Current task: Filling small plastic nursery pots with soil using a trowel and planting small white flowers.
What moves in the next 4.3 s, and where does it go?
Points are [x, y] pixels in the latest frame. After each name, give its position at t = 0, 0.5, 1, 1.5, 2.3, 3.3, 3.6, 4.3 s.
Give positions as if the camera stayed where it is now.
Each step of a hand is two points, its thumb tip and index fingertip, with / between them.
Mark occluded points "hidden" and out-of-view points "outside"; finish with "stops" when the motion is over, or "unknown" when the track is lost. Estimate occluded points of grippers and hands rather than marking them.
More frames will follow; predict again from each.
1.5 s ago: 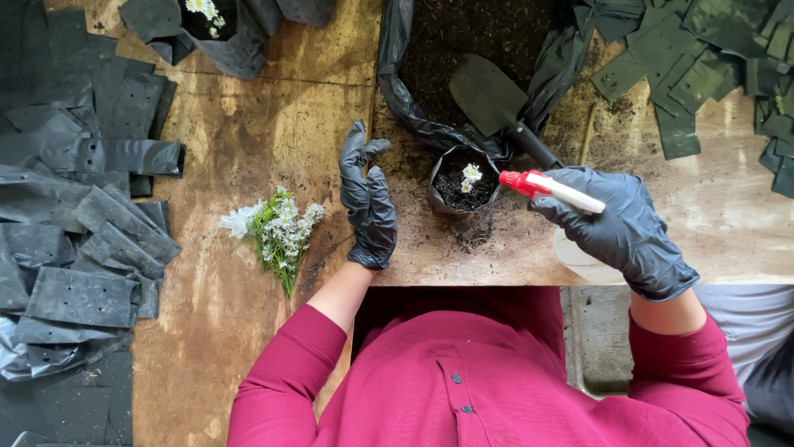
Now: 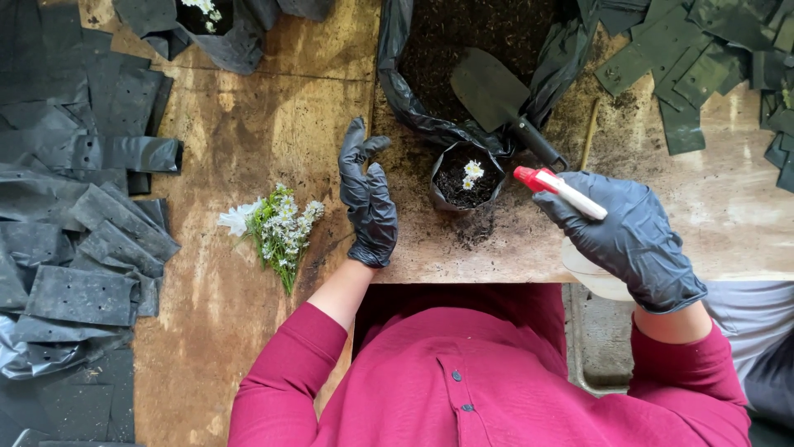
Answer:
white spray bottle with red nozzle: [593, 242] [586, 242] [594, 249] [681, 183] [678, 152] stops
black nursery pot with white flower: [468, 181] [468, 181] [468, 181] [468, 181] [467, 179] [333, 135] [316, 92] [278, 13]
left hand: [372, 165]/[359, 131] [373, 164]/[358, 129] [371, 165]/[356, 129] [381, 163]/[366, 128] [465, 214]/[436, 140] [365, 158]/[279, 132] [352, 124]/[257, 81] [320, 53]/[227, 23]
right hand: [546, 202]/[548, 182] [548, 206]/[543, 181] [547, 222]/[543, 198] [776, 119]/[754, 86] [492, 212]/[508, 169] [417, 237]/[405, 187] [515, 267]/[503, 226] [580, 250]/[579, 216]

